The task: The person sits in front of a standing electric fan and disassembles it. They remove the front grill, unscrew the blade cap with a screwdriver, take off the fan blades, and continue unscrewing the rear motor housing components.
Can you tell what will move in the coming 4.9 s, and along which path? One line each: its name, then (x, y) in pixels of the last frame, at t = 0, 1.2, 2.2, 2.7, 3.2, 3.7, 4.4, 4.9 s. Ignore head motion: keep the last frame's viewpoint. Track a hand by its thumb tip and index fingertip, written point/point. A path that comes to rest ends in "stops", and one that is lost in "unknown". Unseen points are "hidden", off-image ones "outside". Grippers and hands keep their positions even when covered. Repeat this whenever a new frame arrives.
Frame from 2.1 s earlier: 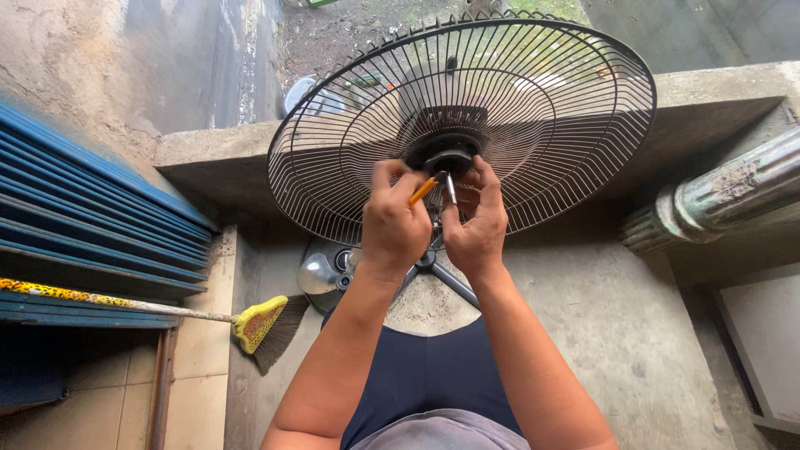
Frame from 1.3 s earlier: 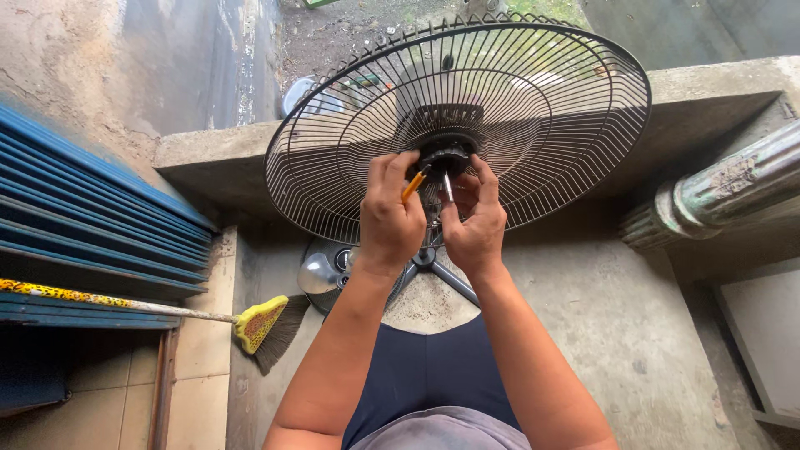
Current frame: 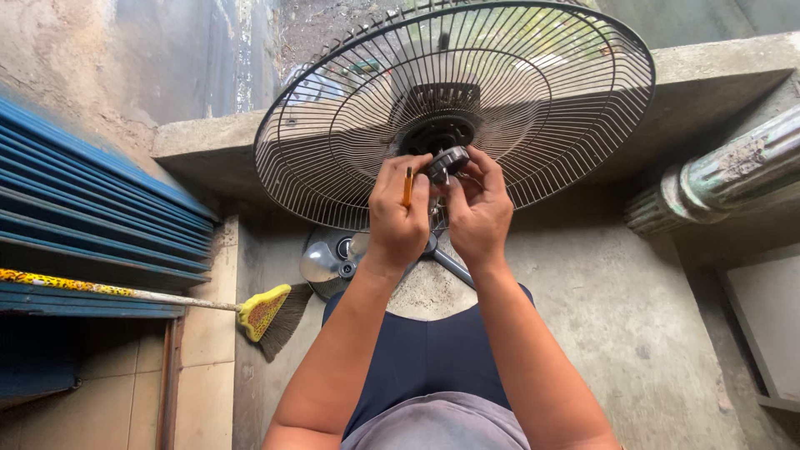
black wire fan grill: (448, 119) (440, 128) (444, 168) (325, 217) (305, 235) (316, 224) (338, 229) (324, 247)
black plastic lock nut: (446, 164) (429, 184) (433, 216) (390, 228) (365, 233) (366, 227) hidden hidden
orange screwdriver: (408, 190) (399, 221) (398, 240) (347, 264) (334, 260) (347, 239) (359, 253) (371, 239)
left hand: (423, 179)/(428, 158) (420, 199)/(416, 182) (420, 221)/(417, 203) (376, 240)/(372, 222) (358, 244)/(353, 232) (364, 222)/(362, 219) (373, 232)/(364, 231) (376, 215)/(386, 216)
right hand: (450, 180)/(466, 150) (631, 82)/(615, 81) (661, 137)/(639, 132) (556, 226)/(573, 189) (435, 237)/(436, 212) (380, 209)/(383, 187) (386, 237)/(395, 226) (385, 227)/(382, 221)

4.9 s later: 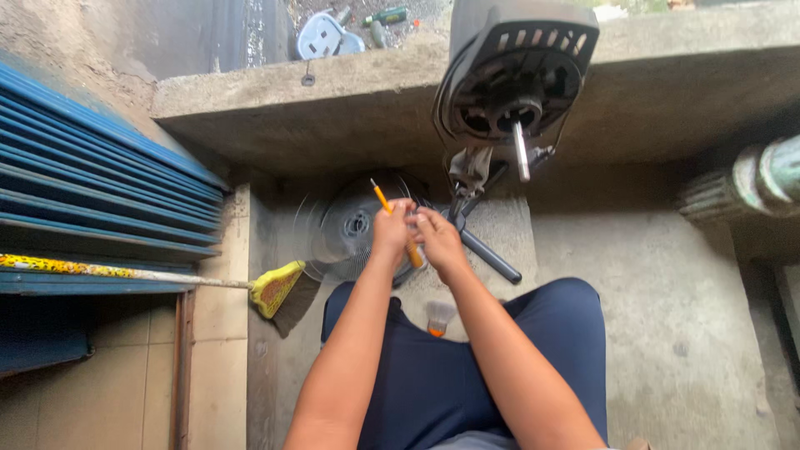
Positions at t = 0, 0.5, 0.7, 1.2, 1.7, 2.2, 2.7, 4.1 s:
orange screwdriver: (396, 222) (487, 222) (547, 206) (559, 194) (565, 190) (629, 133) outside outside
black stand fan with motor: (510, 100) (510, 100) (510, 100) (510, 100) (510, 100) (493, 100) (490, 89) (510, 141)
black power cord with plug: (550, 144) (550, 144) (550, 144) (550, 144) (550, 144) (550, 144) outside (463, 229)
left hand: (404, 195)/(414, 197) (442, 177)/(481, 161) (465, 131)/(494, 135) (483, 128)/(505, 131) (467, 128)/(476, 134) (421, 68)/(434, 50) (425, 50)/(431, 67) (406, 73)/(438, 49)
right hand: (415, 211)/(410, 202) (499, 249)/(492, 233) (548, 239)/(532, 219) (540, 230)/(536, 211) (544, 229)/(544, 204) (571, 161)/(593, 123) (621, 20)/(626, 19) (703, 220)/(729, 178)

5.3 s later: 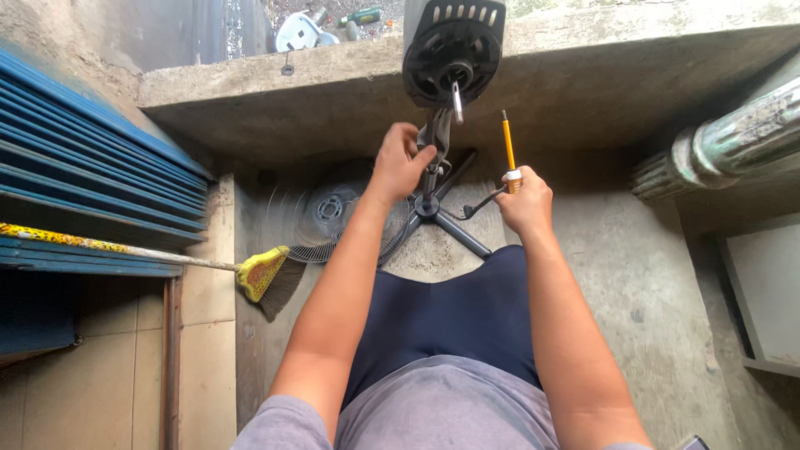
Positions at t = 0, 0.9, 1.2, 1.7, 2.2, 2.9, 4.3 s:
orange screwdriver: (511, 162) (512, 89) (528, 95) (564, 120) (555, 212) (523, 211) (589, 142)
black stand fan with motor: (450, 75) (461, 79) (468, 98) (489, 95) (490, 87) (487, 89) (495, 84)
black power cord with plug: (481, 202) (479, 240) stops
left hand: (441, 152)/(424, 134) (477, 132)/(475, 115) (482, 142)/(480, 127) (499, 150)/(489, 119) (478, 187)/(486, 174) (489, 127)/(463, 92) (508, 73)/(501, 29)
right hand: (494, 189)/(505, 178) (457, 120)/(510, 73) (480, 130)/(516, 78) (511, 142)/(540, 112) (526, 237)/(541, 208) (525, 247)/(534, 212) (600, 180)/(607, 143)

